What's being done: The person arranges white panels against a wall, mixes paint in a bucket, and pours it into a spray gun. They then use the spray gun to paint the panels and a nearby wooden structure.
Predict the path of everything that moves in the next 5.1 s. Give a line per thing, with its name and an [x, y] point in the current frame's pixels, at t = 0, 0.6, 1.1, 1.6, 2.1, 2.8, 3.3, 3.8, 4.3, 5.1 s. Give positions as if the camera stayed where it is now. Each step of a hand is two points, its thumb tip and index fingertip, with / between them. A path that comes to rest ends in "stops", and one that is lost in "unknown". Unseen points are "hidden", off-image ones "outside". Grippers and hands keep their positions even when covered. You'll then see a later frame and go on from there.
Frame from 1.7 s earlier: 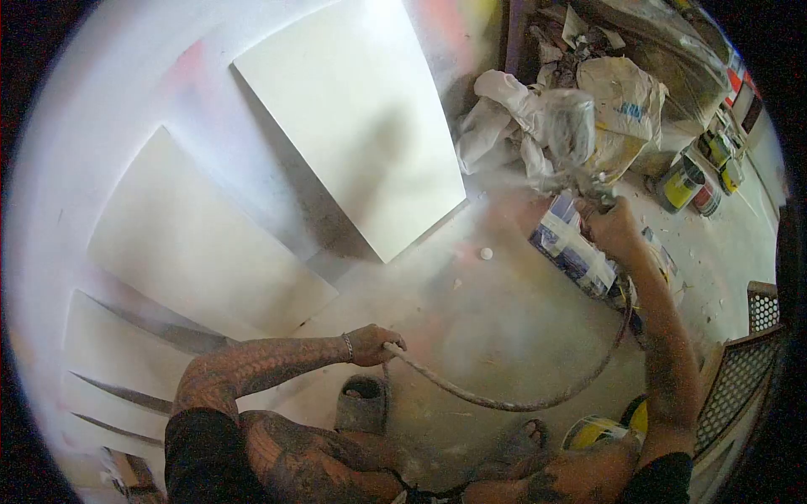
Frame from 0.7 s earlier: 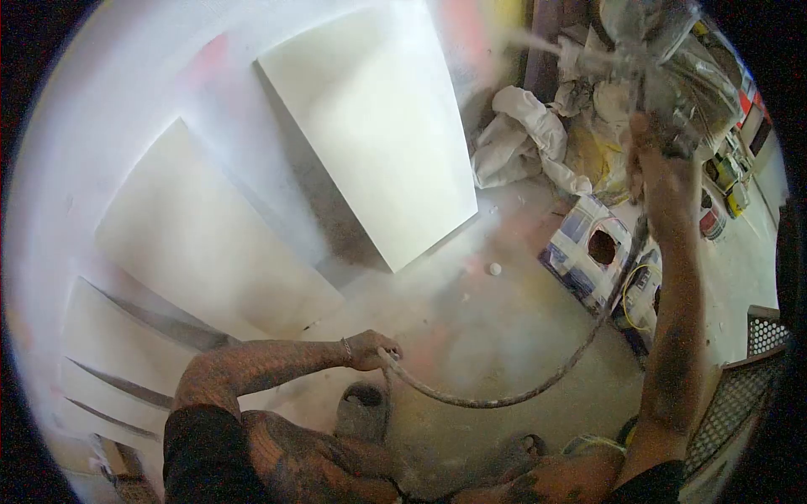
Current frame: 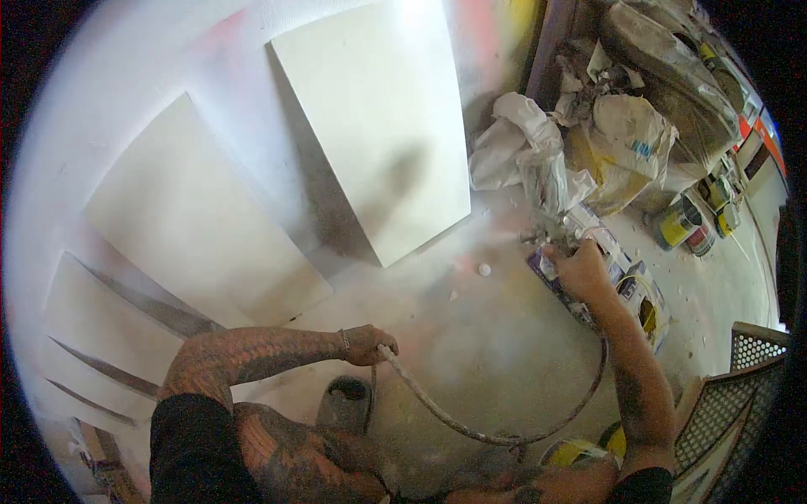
paint spray gun: [552, 224] [642, 48] [574, 188] [549, 199] [634, 47] [513, 238] [572, 84] [536, 177] [502, 240] [529, 169]
air hose: [520, 441] [534, 385] [503, 433] [502, 441] [505, 404] [477, 455] [488, 430] [465, 447] [468, 462] [460, 449]
right hand: [548, 248]/[563, 251] [636, 84]/[629, 116] [557, 226]/[568, 228] [539, 229]/[549, 222] [600, 89]/[605, 126] [507, 266]/[515, 259] [554, 139]/[559, 143] [518, 216]/[528, 217] [496, 267]/[506, 266] [513, 221]/[522, 216]

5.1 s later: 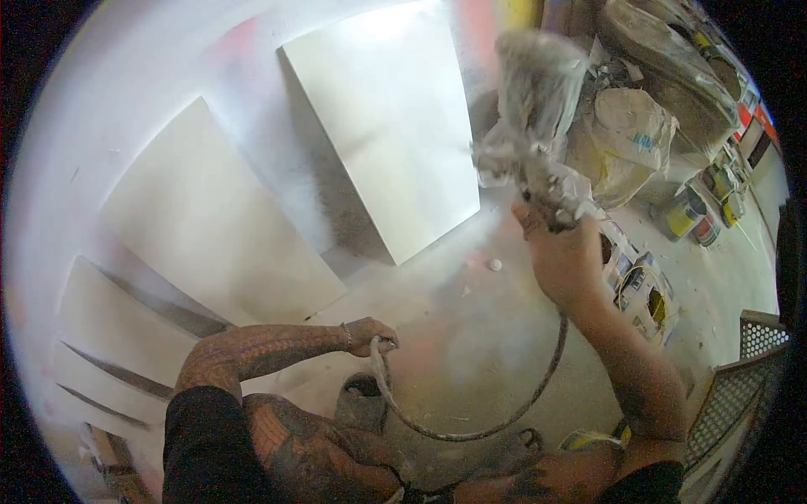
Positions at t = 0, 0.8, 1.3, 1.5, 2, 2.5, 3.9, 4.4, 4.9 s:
paint spray gun: [532, 157] [520, 105] [504, 187] [486, 240] [493, 137] [484, 165] [445, 214] [424, 226] [456, 94]
air hose: [477, 436] [485, 427] [469, 441] [464, 452] [470, 436] [459, 438] [450, 443] [453, 439] [438, 413]
right hand: [520, 206]/[528, 202] [510, 172]/[517, 166] [497, 230]/[508, 215] [480, 282]/[491, 278] [473, 204]/[486, 199] [472, 221]/[485, 210] [443, 269]/[463, 257] [428, 269]/[450, 262] [427, 174]/[436, 159]

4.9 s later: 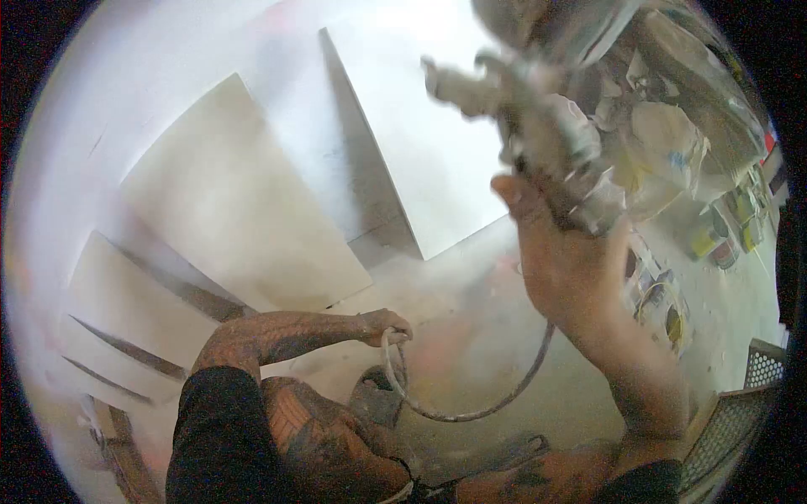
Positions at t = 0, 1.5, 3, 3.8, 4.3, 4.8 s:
paint spray gun: [536, 101] [439, 294] [324, 69] [456, 252] [466, 138] [510, 89]
air hose: [464, 417] [415, 445] [355, 469] [480, 433] [445, 414] [345, 449]
left hand: [404, 340]/[408, 338] [281, 402]/[273, 402] [261, 420]/[261, 415] [352, 471]/[358, 461] [284, 463]/[285, 455] [154, 447]/[155, 437]
right hand: [500, 181]/[508, 165] [440, 329]/[437, 313] [331, 161]/[357, 153] [475, 274]/[479, 274] [478, 169]/[496, 193] [446, 175]/[455, 216]

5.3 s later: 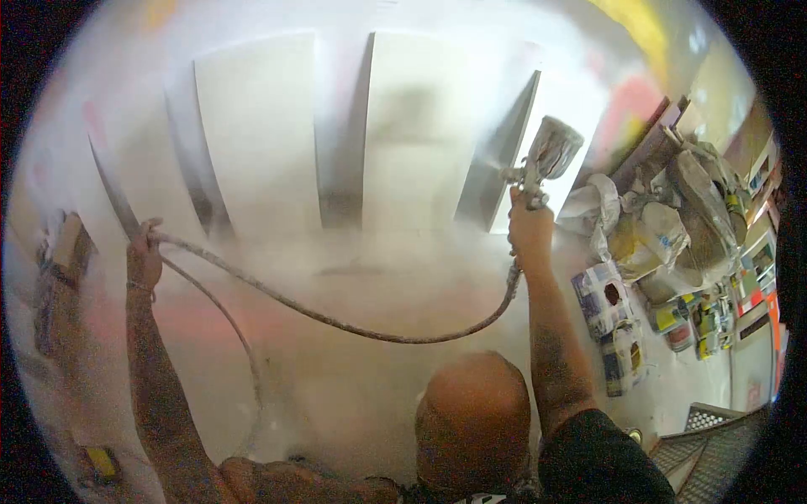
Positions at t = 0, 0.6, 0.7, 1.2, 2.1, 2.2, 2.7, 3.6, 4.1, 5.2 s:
paint spray gun: [536, 171] [513, 178] [532, 135] [520, 147] [506, 103] [518, 77] [458, 230] [491, 133] [450, 218] [429, 226]
air hose: [353, 330] [312, 333] [309, 316] [281, 324] [269, 309] [268, 292] [269, 341] [268, 324] [265, 344] [262, 353]
left hand: [154, 234]/[157, 222] [168, 234]/[167, 229] [169, 230]/[168, 225] [150, 240]/[148, 233] [152, 248]/[148, 236] [152, 251]/[148, 239] [155, 257]/[150, 243] [146, 261]/[142, 246] [150, 269]/[146, 253] [149, 272]/[146, 255]
right hand: [516, 190]/[515, 214] [496, 195]/[496, 218] [511, 155]/[512, 172] [500, 167]/[498, 186] [487, 130]/[487, 147] [491, 105]/[490, 124] [444, 245]/[449, 259] [468, 165]/[467, 177] [436, 227]/[441, 247] [417, 236]/[425, 260]

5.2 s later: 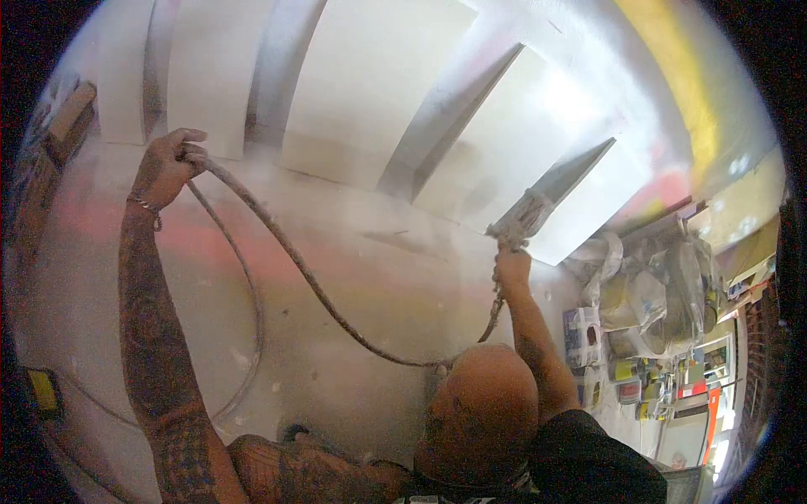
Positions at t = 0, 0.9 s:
right hand: [501, 234]/[499, 257] [502, 224]/[499, 240]

